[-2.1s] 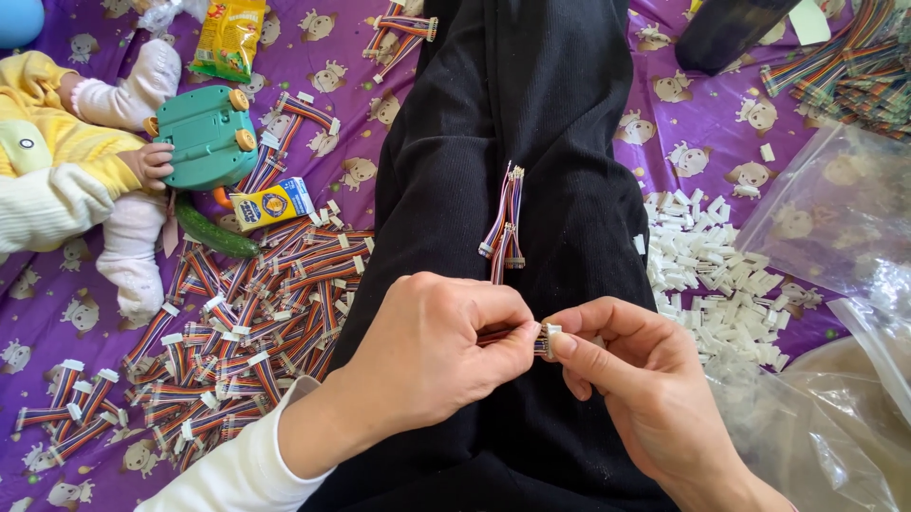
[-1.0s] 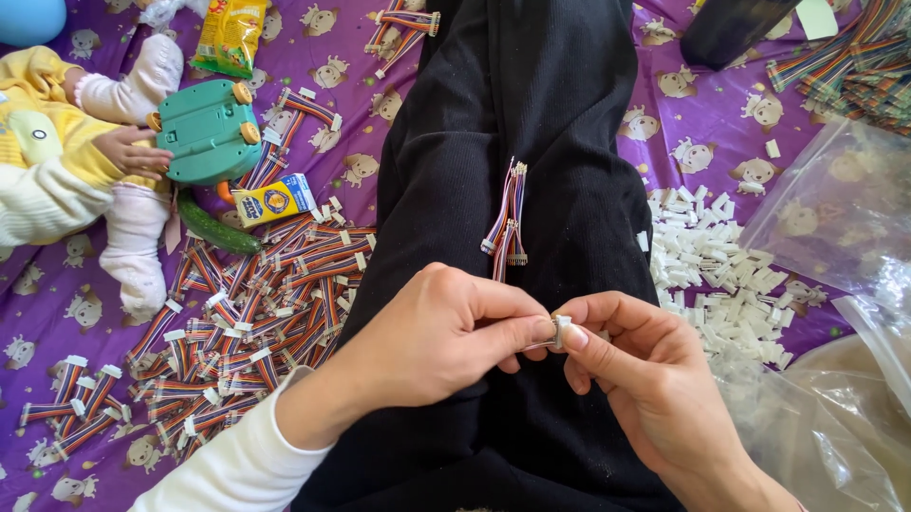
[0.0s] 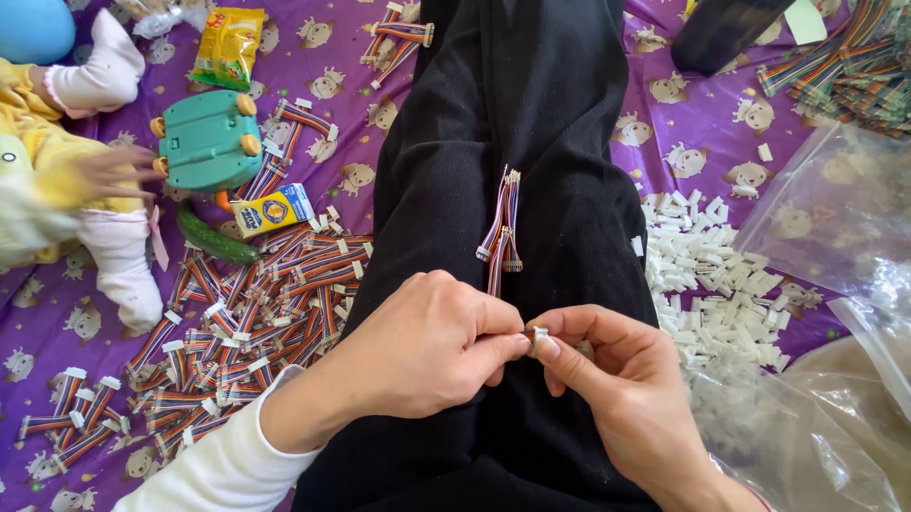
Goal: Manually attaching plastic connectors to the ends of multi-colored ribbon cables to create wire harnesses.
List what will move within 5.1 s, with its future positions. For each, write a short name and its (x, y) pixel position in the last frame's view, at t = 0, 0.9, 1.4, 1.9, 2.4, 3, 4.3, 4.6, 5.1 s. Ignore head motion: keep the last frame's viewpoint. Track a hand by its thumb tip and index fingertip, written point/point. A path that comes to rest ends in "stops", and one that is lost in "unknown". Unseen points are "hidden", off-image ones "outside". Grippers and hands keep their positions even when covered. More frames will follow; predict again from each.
multi-colored ribbon cable: (524, 337) (344, 281) hidden hidden hidden hidden hidden hidden hidden
white plastic connector: (541, 336) (375, 280) hidden hidden hidden hidden hidden hidden hidden
multi-colored ribbon cable: hidden (508, 285) (526, 282) (513, 294) (518, 387) (529, 316) (486, 375) (501, 382) (486, 376)
white plastic connector: hidden hidden hidden hidden hidden hidden (564, 351) (559, 332) (555, 360)
left hand: (525, 342)/(488, 375) (358, 282)/(354, 304) (508, 304)/(506, 323) (545, 316)/(566, 315) (564, 347)/(585, 352) (544, 330)/(561, 331) (524, 375)/(525, 394) (550, 376)/(559, 392) (527, 377)/(524, 395)
right hand: (537, 345)/(530, 333) (543, 294)/(537, 293) (544, 303)/(547, 331) (529, 351)/(515, 367) (553, 302)/(529, 301) (564, 289)/(545, 296) (569, 354)/(541, 346) (568, 332)/(560, 321) (565, 369)/(542, 347)

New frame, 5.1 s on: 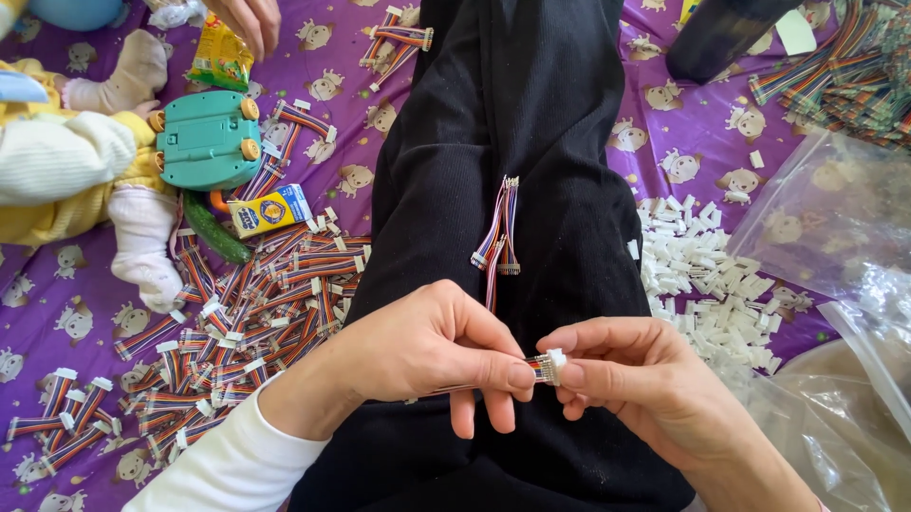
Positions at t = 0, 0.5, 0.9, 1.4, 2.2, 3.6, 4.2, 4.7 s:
multi-colored ribbon cable: (491, 381) (492, 379) (486, 377) (522, 372) (526, 367) (528, 368) (523, 366) (528, 351)
white plastic connector: (557, 366) (557, 366) (557, 366) (550, 370) (548, 366) (551, 365) (542, 368) (543, 346)
left hand: (531, 382)/(527, 400) (532, 380)/(528, 401) (530, 376)/(522, 398) (528, 391)/(513, 409) (528, 373)/(510, 398) (526, 376)/(528, 397) (521, 373)/(497, 406) (531, 370)/(515, 395)
right hand: (566, 374)/(543, 352) (564, 376)/(541, 353) (566, 376)/(543, 351) (560, 376)/(540, 354) (554, 372)/(538, 355) (560, 370)/(541, 353) (544, 375)/(531, 355) (546, 356)/(533, 338)

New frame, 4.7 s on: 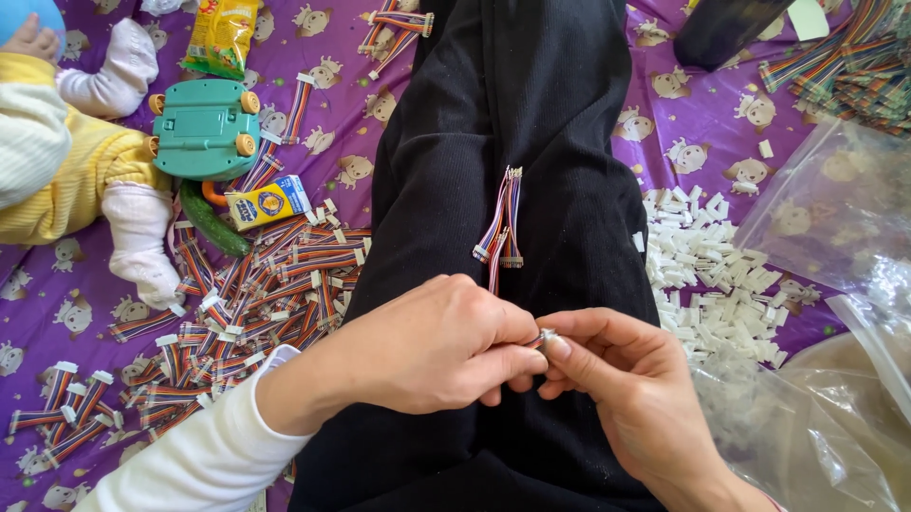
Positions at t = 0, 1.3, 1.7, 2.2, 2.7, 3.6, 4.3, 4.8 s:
multi-colored ribbon cable: (532, 343) (509, 332) hidden hidden hidden hidden hidden hidden
multi-colored ribbon cable: hidden hidden (502, 263) (508, 274) (516, 272) (539, 372) (536, 338) (527, 387)
white plastic connector: hidden hidden hidden hidden hidden hidden (587, 300) (570, 350)
handful of white plastic connectors: hidden hidden hidden (760, 304) (585, 342) (622, 370) (616, 347) (616, 382)
left hand: (536, 362)/(519, 388) (520, 334)/(496, 348) (435, 233)/(427, 241) (525, 262)/(490, 290) (555, 262)/(504, 303) (585, 353)/(603, 366) (538, 353)/(545, 366) (562, 391)/(567, 404)
right hand: (550, 347)/(537, 329) (544, 341)/(531, 319) (666, 305)/(678, 294) (756, 269)/(759, 283) (528, 326)/(501, 327) (573, 302)/(539, 308) (596, 312)/(543, 290) (566, 349)/(550, 352)

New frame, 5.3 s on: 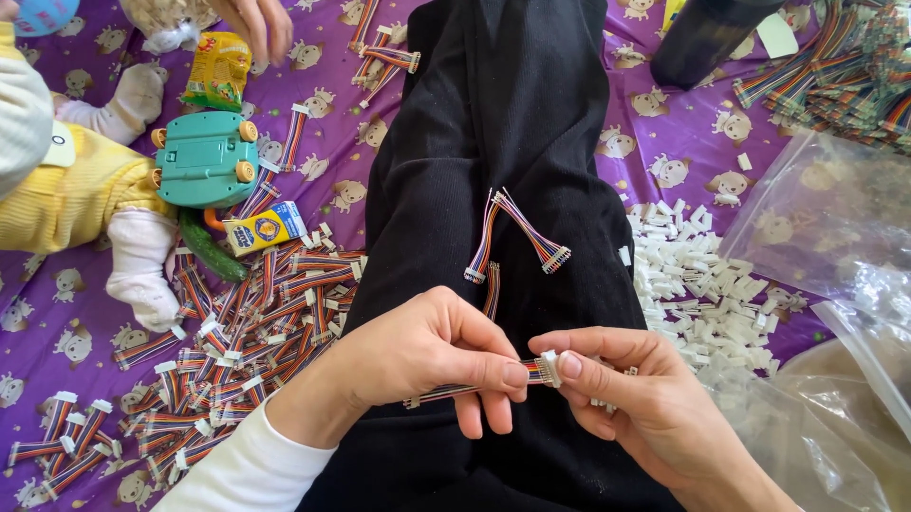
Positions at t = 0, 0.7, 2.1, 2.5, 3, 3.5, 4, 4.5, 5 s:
multi-colored ribbon cable: (477, 385) (522, 370) (524, 377) (525, 372) (524, 374) (522, 363) (519, 361) (523, 350) (521, 357)
white plastic connector: (551, 368) (547, 367) (550, 375) (549, 368) (548, 377) (540, 366) (545, 359) (544, 348) (536, 358)
handful of white plastic connectors: (612, 393) (610, 389) (602, 386) (606, 393) (608, 378) (601, 377) (602, 371) (597, 365) (589, 373)
left hand: (524, 379)/(522, 400) (523, 386)/(518, 403) (525, 393)/(522, 409) (526, 388)/(519, 404) (520, 384)/(514, 406) (520, 366)/(498, 395) (517, 356)/(516, 388) (531, 357)/(495, 402) (520, 363)/(494, 388)
right hand: (560, 363)/(530, 347) (560, 372)/(536, 349) (562, 380)/(542, 360) (560, 374)/(539, 352) (557, 381)/(538, 361) (539, 373)/(529, 358) (555, 359)/(535, 343) (548, 352)/(534, 340) (538, 362)/(528, 350)

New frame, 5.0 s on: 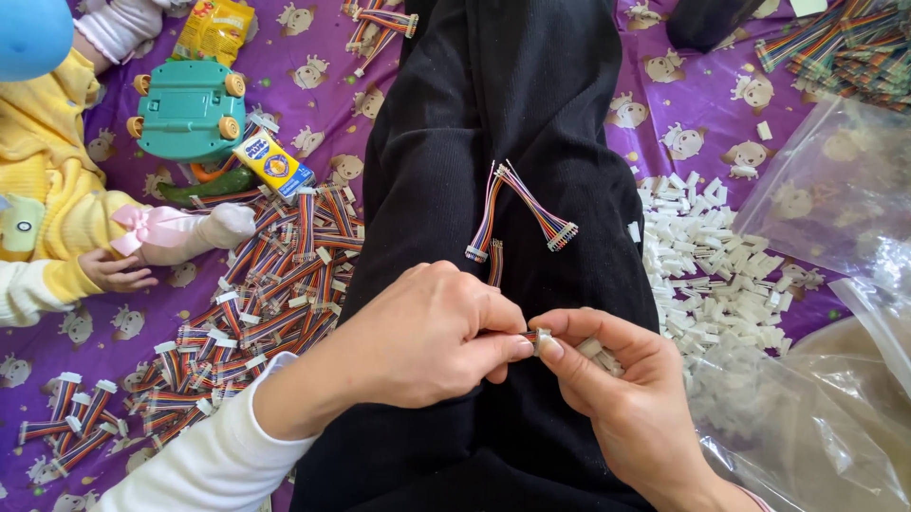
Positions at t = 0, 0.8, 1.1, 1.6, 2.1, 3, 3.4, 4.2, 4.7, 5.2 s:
handful of white plastic connectors: (598, 356) (607, 342) (596, 347) (600, 348) (612, 357) (555, 368) (567, 354) (603, 376) (581, 343) (589, 367)
multi-colored ribbon cable: (487, 215) (487, 215) (487, 215) (487, 215) (487, 215) (495, 268) (503, 278) (492, 389) (499, 318) (474, 390)
white plastic connector: hidden hidden hidden hidden hidden hidden hidden hidden (560, 309) (541, 349)
left hand: (525, 346)/(498, 373) (525, 321)/(509, 332) (529, 318)/(515, 336) (524, 334)/(500, 353) (446, 277)/(430, 284) (512, 287)/(532, 296) (531, 310)/(554, 304) (543, 357)/(562, 369) (503, 326)/(524, 331) (520, 381)/(526, 398)
right hand: (544, 344)/(534, 332) (554, 338)/(535, 317) (544, 335)/(531, 323) (549, 335)/(536, 323) (576, 288)/(548, 297) (526, 322)/(493, 336) (508, 333)/(527, 384) (558, 317)/(520, 313) (582, 304)/(524, 272) (533, 348)/(510, 313)

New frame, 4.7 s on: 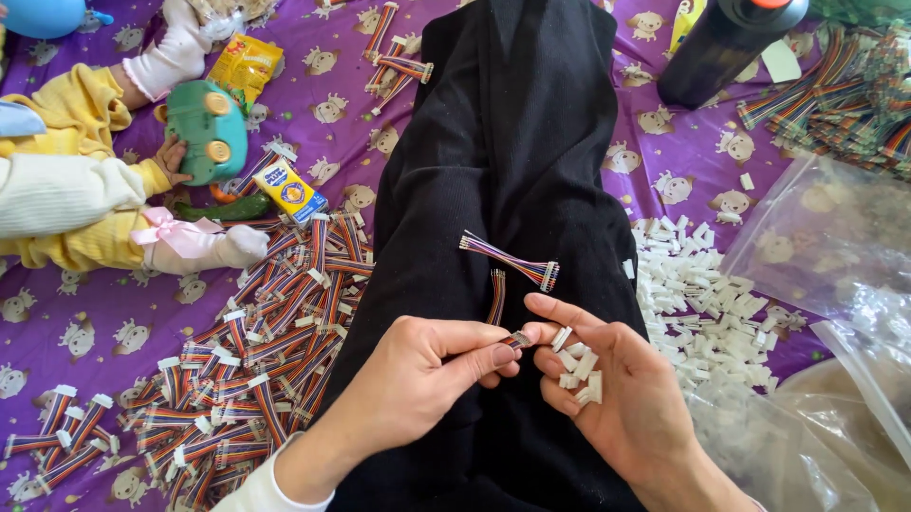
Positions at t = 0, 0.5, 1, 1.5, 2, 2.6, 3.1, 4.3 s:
handful of white plastic connectors: (579, 371) (587, 394) (605, 407) (601, 383) (596, 380) (604, 379) (598, 373) (575, 368)
multi-colored ribbon cable: (510, 343) (486, 407) (498, 415) (481, 395) (523, 375) (517, 376) (526, 363) (485, 356)
white plastic connector: (561, 338) (542, 375) (540, 386) (549, 382) (540, 370) (547, 373) (544, 361) (503, 357)
left hand: (511, 351)/(528, 357) (525, 402)/(530, 419) (521, 420)/(522, 438) (520, 398)/(517, 416) (524, 385)/(500, 419) (519, 365)/(517, 397) (528, 372)/(496, 405) (486, 359)/(488, 368)
right hand: (581, 334)/(528, 303) (536, 374)/(514, 341) (548, 392)/(523, 381) (554, 395)/(530, 373) (537, 379)/(527, 367) (554, 378)/(533, 361) (545, 368)/(533, 356) (527, 364)/(509, 349)

